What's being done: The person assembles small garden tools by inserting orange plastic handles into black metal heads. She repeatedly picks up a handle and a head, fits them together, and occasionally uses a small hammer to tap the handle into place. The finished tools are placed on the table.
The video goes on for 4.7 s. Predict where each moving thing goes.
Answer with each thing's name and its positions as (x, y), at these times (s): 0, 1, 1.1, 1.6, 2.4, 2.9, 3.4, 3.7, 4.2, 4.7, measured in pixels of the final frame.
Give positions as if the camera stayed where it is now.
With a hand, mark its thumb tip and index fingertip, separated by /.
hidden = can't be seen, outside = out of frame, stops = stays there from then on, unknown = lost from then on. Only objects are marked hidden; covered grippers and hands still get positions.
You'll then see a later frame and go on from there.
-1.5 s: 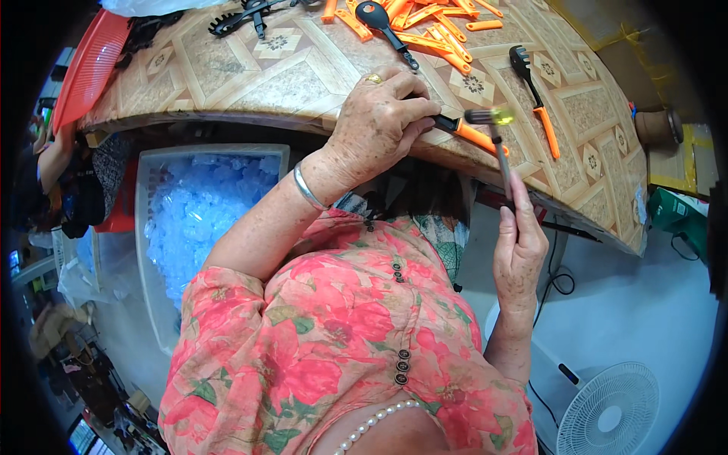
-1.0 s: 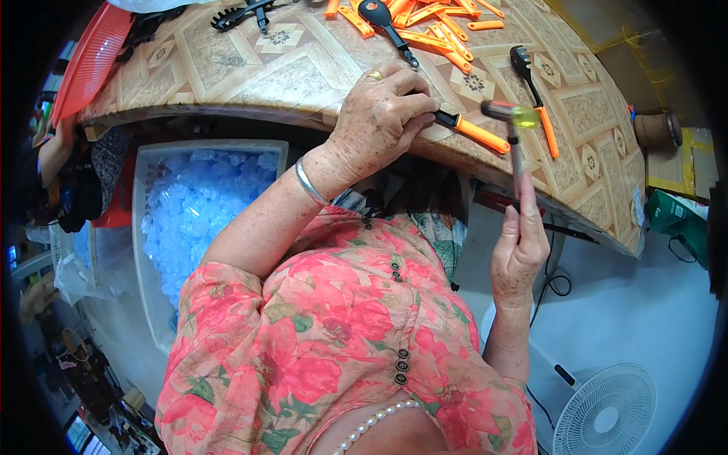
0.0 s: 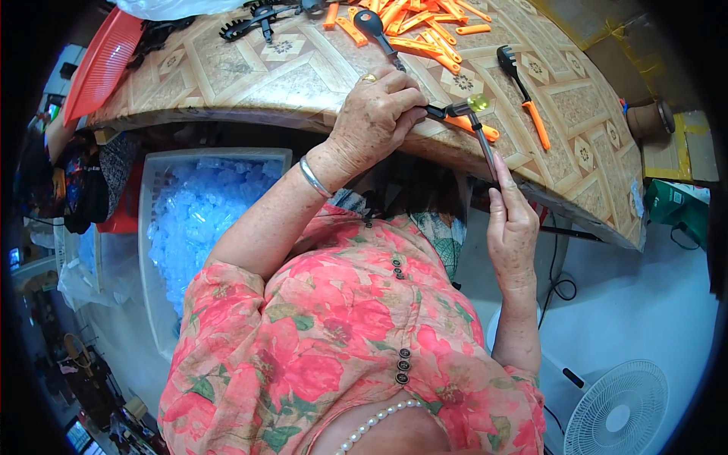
small hammer with yellow tip: (488, 155) (513, 121) stops
black pasta server with orange handle: (437, 114) (445, 107) (439, 116) (562, 90) (433, 80) (461, 103) (444, 125) (443, 128) (445, 149) (422, 162)
left hand: (419, 111)/(422, 101) (426, 116)/(431, 106) (423, 121)/(431, 110) (430, 117)/(450, 80) (444, 97)/(454, 76) (416, 105)/(375, 21) (442, 135)/(444, 113) (446, 141)/(449, 120) (451, 144)/(451, 152) (423, 163)/(432, 161)
right hand: (497, 190)/(504, 151) (524, 148)/(527, 115) (517, 140)/(524, 109) (571, 106)/(572, 101) (479, 126)/(483, 107) (505, 148)/(509, 132) (480, 152)/(482, 139) (462, 148)/(463, 132) (476, 161)/(466, 140) (446, 157)/(434, 137)

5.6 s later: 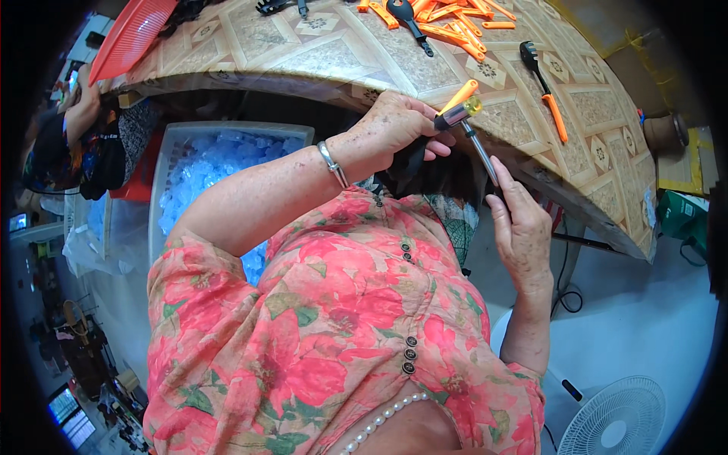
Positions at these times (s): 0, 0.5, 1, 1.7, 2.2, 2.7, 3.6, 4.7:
small hammer with yellow tip: (486, 160) (501, 157) (496, 145) (499, 128) (536, 111) stops
black pasta server with orange handle: (438, 123) (438, 122) (438, 117) (435, 116) (455, 130) (464, 138) (609, 137) (599, 84)
left hand: (439, 126)/(446, 126) (439, 124)/(446, 123) (436, 121)/(442, 122) (433, 119)/(441, 121) (455, 118)/(469, 134) (471, 129)/(477, 154) (146, 39)/(115, 59) (483, 97)/(489, 72)
right hand: (497, 195)/(502, 155) (500, 190)/(508, 152) (503, 173)/(507, 135) (509, 157)/(515, 120) (509, 128)/(512, 93) (492, 147)/(492, 137) (607, 156)/(605, 150) (560, 119)/(565, 114)

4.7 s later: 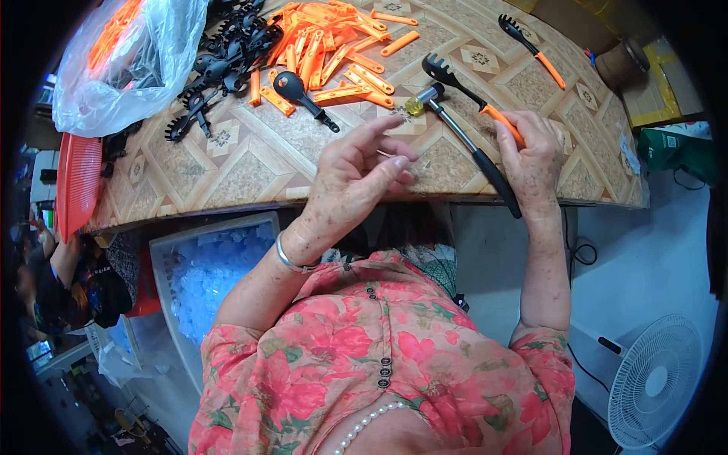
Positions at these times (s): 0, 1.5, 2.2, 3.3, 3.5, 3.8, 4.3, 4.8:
small hammer with yellow tip: (471, 148) (468, 145) (453, 204) (441, 205) (428, 204) (428, 208) (435, 218) (438, 195)
black pasta server with orange handle: (475, 100) (386, 206) (376, 195) (375, 191) stops
left hand: (400, 161)/(401, 121) (388, 210)/(394, 206) (380, 195)/(387, 203) (379, 188)/(386, 192) stops
right hand: (499, 127)/(503, 118) (466, 158)/(473, 130) (470, 221)/(461, 198) (456, 220)/(444, 193) (450, 217)/(439, 190) (449, 219)/(436, 192) (454, 227)/(443, 201) (447, 220)/(437, 193)

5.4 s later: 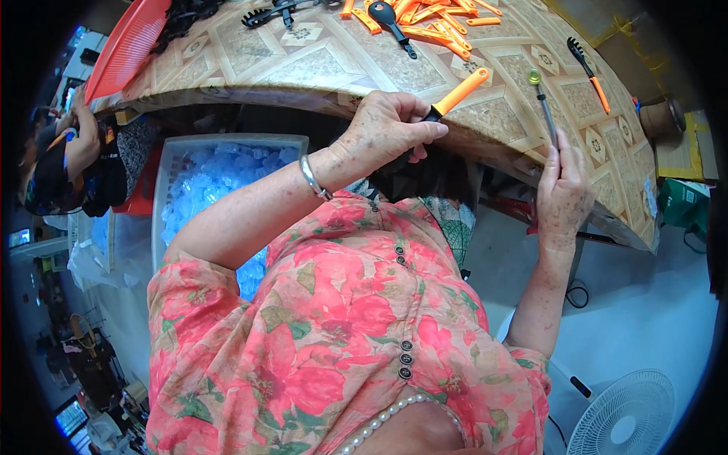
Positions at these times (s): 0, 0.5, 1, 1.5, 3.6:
small hammer with yellow tip: (551, 125) (531, 86) (531, 86) (546, 131) (546, 128)
black pasta server with orange handle: (432, 115) (446, 133) (437, 124) (418, 101) (598, 83)
left hand: (440, 123)/(438, 131) (449, 127)/(461, 163) (438, 129)/(432, 128) (400, 107)/(419, 85) (392, 39)/(413, 20)
right hand: (552, 147)/(557, 125) (513, 127)/(516, 89) (522, 131)/(538, 100) (547, 146)/(539, 141) (602, 103)/(603, 91)

